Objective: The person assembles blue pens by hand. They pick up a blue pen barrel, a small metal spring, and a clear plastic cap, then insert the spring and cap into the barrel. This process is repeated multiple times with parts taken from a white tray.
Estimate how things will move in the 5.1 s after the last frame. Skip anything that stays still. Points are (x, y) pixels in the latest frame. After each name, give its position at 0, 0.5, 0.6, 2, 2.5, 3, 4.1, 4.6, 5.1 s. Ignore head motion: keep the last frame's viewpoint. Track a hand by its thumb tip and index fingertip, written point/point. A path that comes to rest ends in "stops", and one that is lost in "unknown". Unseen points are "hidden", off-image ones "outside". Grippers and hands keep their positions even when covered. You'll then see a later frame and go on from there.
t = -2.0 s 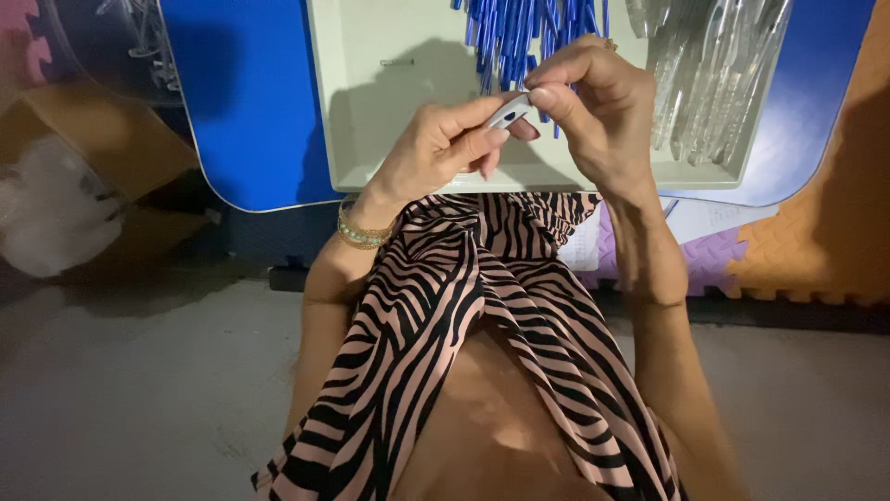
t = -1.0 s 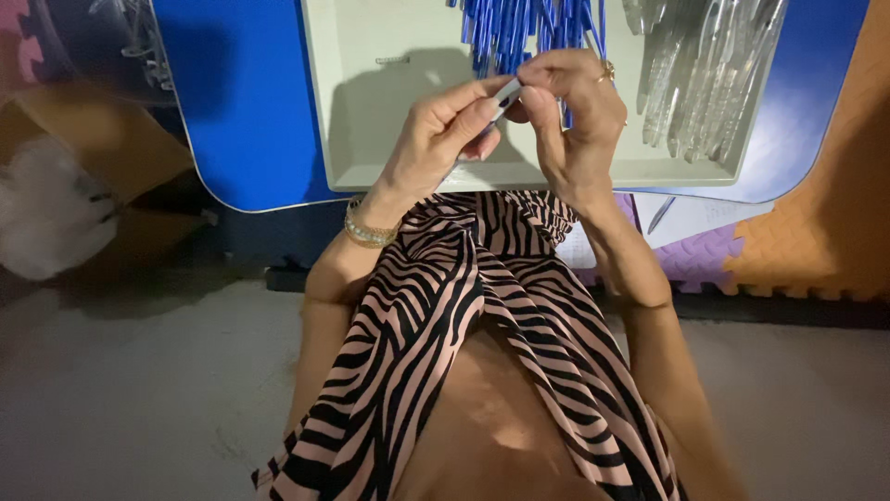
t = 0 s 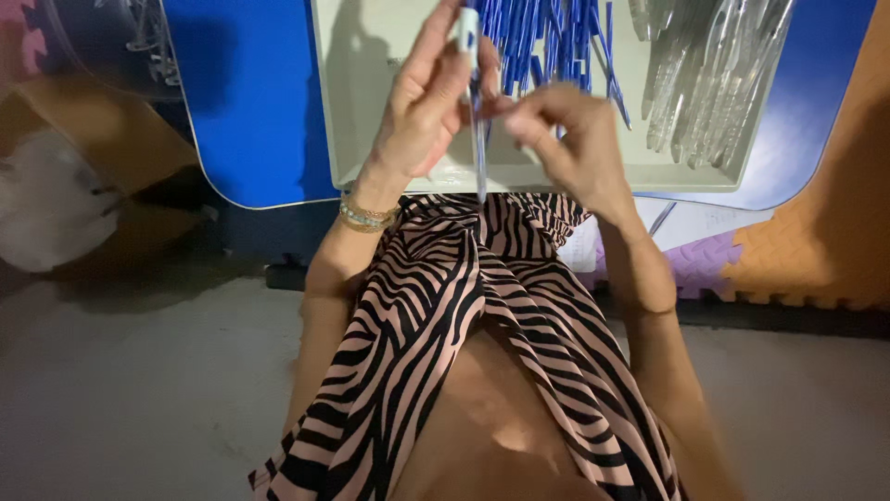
clear pen with white and blue top: (476, 97) (469, 77) (467, 82) hidden hidden hidden hidden hidden hidden
small metal spring: (395, 63) (395, 63) (395, 63) (395, 63) (395, 63) (395, 63) (467, 94) (472, 108) (468, 106)
thin blue ink refill: hidden hidden hidden hidden (478, 101) (318, 57) (370, 59) (399, 63) (398, 49)
left hand: (468, 63)/outside (461, 69)/(480, 25) (458, 73)/(482, 40) (21, 38)/(1, 3) (480, 115)/(489, 103) (319, 57)/(302, 38) (369, 60)/(353, 33) (404, 73)/(394, 43) (401, 54)/(389, 24)
right hand: (512, 119)/(511, 134) (477, 168)/(468, 153) (467, 169)/(461, 149) (505, 113)/(512, 84) (505, 141)/(495, 127) (417, 69)/(417, 53) (484, 100)/(483, 103) (465, 119)/(477, 100) (668, 8)/outside

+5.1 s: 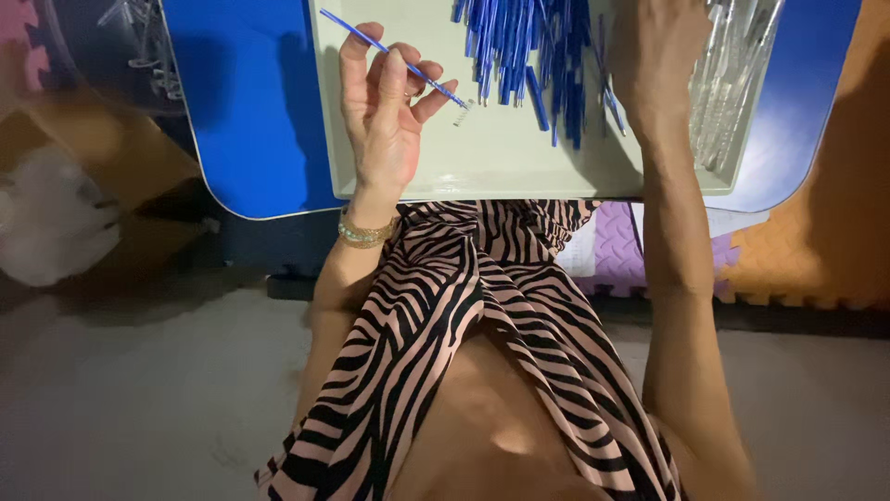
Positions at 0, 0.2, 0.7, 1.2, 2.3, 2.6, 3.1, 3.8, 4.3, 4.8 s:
thin blue ink refill: (394, 57) (386, 44) (384, 40) (407, 90) hidden hidden hidden hidden hidden hidden
clear pen barrel with white clip: hidden hidden (512, 107) (495, 153) (493, 158) (495, 146) (471, 134) (482, 138) (483, 146) (506, 179)
blue plastic pen plunger: hidden hidden hidden hidden (595, 94) (548, 148) (529, 152) (532, 132) (557, 142) (593, 152)
left hand: (396, 61)/(384, 32) (385, 49)/(372, 17) (372, 37)/(356, 8) (426, 107)/(429, 84) (501, 171)/(510, 129) (515, 168)/(516, 130) (494, 143)/(504, 136) (511, 150)/(518, 126) (509, 159)/(523, 139) (518, 184)/(548, 147)
right hand: (659, 12)/outside (641, 35)/(632, 9) (550, 132)/(543, 110) (520, 167)/(516, 154) (607, 111)/(605, 99) (549, 156)/(550, 145) (538, 165)/(545, 149) (539, 139)/(536, 114) (575, 149)/(580, 134) (601, 149)/(608, 129)

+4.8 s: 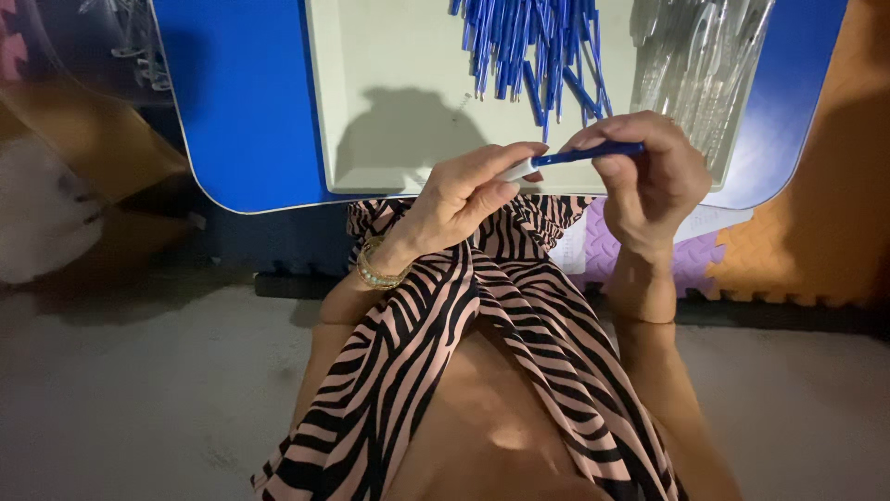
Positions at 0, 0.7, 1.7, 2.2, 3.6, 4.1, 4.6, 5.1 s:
small metal spring: (460, 102) (460, 102) (460, 102) (460, 102) (460, 102) (460, 102) (478, 120) (481, 135)
blue plastic pen plunger: (587, 153) (564, 169) (539, 166) (514, 157) hidden hidden hidden hidden
thin blue ink refill: hidden hidden hidden hidden hidden (362, 101) (383, 95) (396, 104)
left hand: (513, 184)/(542, 147) (514, 200)/(545, 170) (511, 194)/(536, 174) (493, 192)/(525, 160) unknown
right hand: (595, 151)/(601, 131) (570, 167)/(566, 155) (550, 176)/(547, 143) (583, 170)/(564, 115) (550, 41)/(547, 26) (483, 104)/(469, 100) (493, 118)/(493, 122) (492, 137)/(494, 140)

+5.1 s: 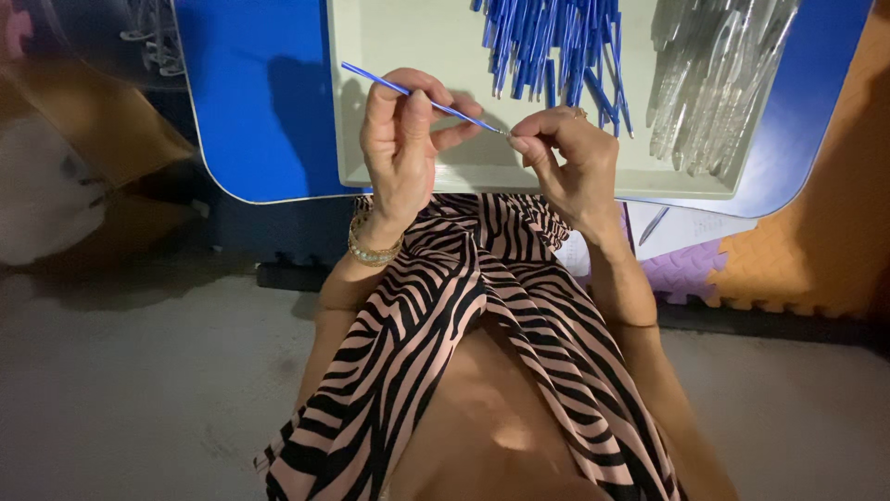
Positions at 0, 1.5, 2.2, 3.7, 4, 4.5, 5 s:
thin blue ink refill: (423, 99) (425, 99) (477, 124) hidden hidden hidden hidden
clear pen barrel with white clip: hidden (554, 150) (519, 169) (504, 135) (511, 131) (520, 157) (521, 165)
blue plastic pen plunger: hidden hidden hidden (536, 122) (589, 109) (601, 113) (595, 121)
left hand: (421, 97)/(433, 88) (428, 99)/(437, 76) (488, 130)/(504, 104) (531, 151)/(531, 126) (522, 152)/(532, 115) (534, 171)/(548, 122) (541, 178)/(556, 134)
right hand: (515, 136)/(516, 139) (591, 168)/(592, 151) (536, 190)/(534, 182) (533, 163)/(530, 101) (609, 93)/(611, 90) (623, 103)/(630, 90) (593, 113)/(624, 90)

